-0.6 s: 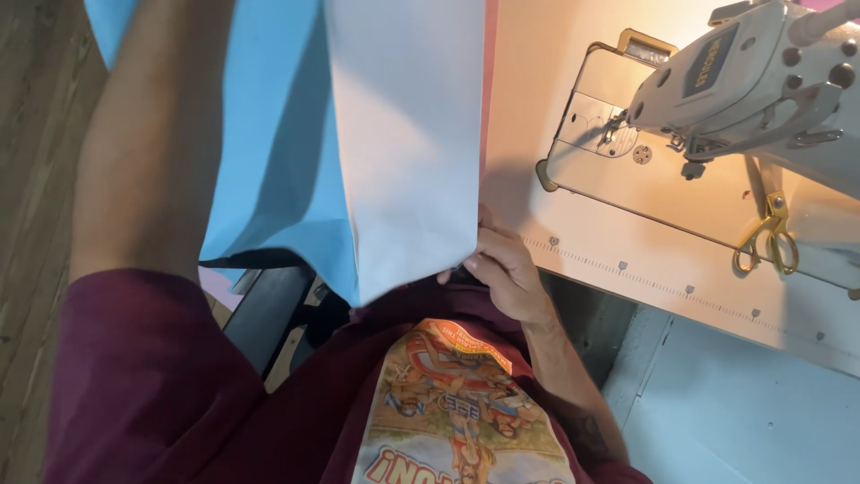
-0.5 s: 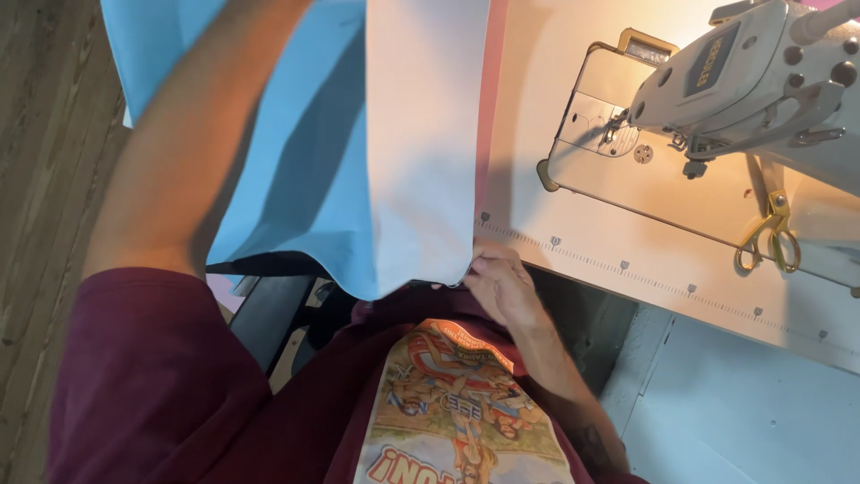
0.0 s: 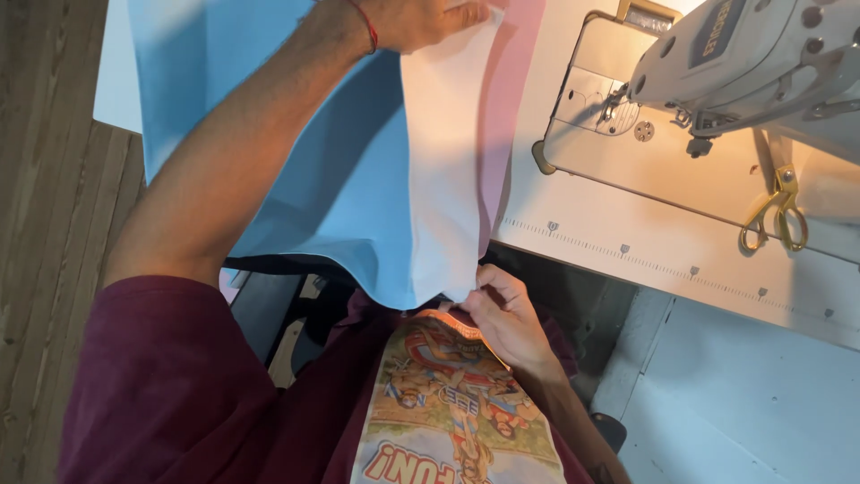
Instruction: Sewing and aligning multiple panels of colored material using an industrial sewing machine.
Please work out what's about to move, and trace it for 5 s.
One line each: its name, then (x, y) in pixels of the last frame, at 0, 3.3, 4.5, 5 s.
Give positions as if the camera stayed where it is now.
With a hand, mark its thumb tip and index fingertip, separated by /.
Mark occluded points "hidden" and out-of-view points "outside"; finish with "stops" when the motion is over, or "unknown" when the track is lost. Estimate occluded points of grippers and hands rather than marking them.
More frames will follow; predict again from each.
blue, white and pink fabric panels: (336, 155) (331, 152) (322, 121) (321, 128)
left hand: (488, 10)/(469, 13) (483, 49)/(460, 35) (488, 81)/(486, 17) unknown
right hand: (484, 291)/(475, 297) (466, 244)/(453, 247) (492, 229)/(458, 236) (470, 235)/(452, 231)

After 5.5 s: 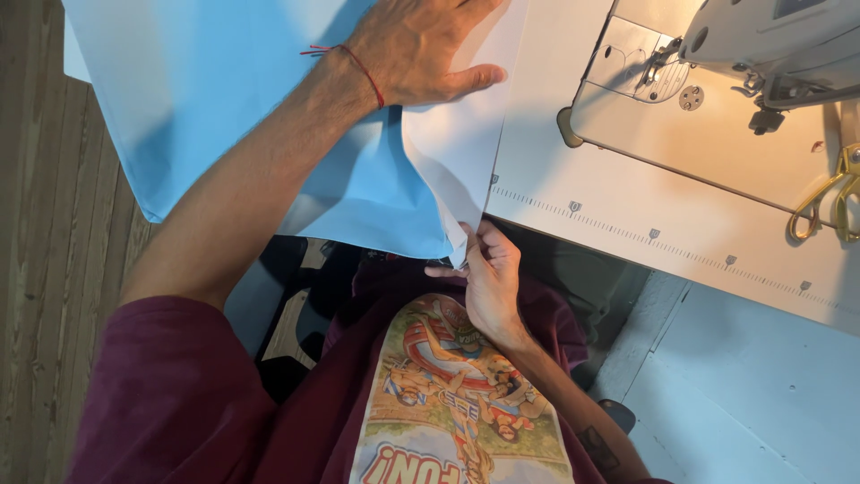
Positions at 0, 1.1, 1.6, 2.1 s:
blue, white and pink fabric panels: (312, 108) (327, 116) (333, 105) (328, 100)
right hand: (469, 229)/(452, 223) (486, 266)/(472, 266) (483, 263)/(466, 269) (489, 268)/(473, 268)

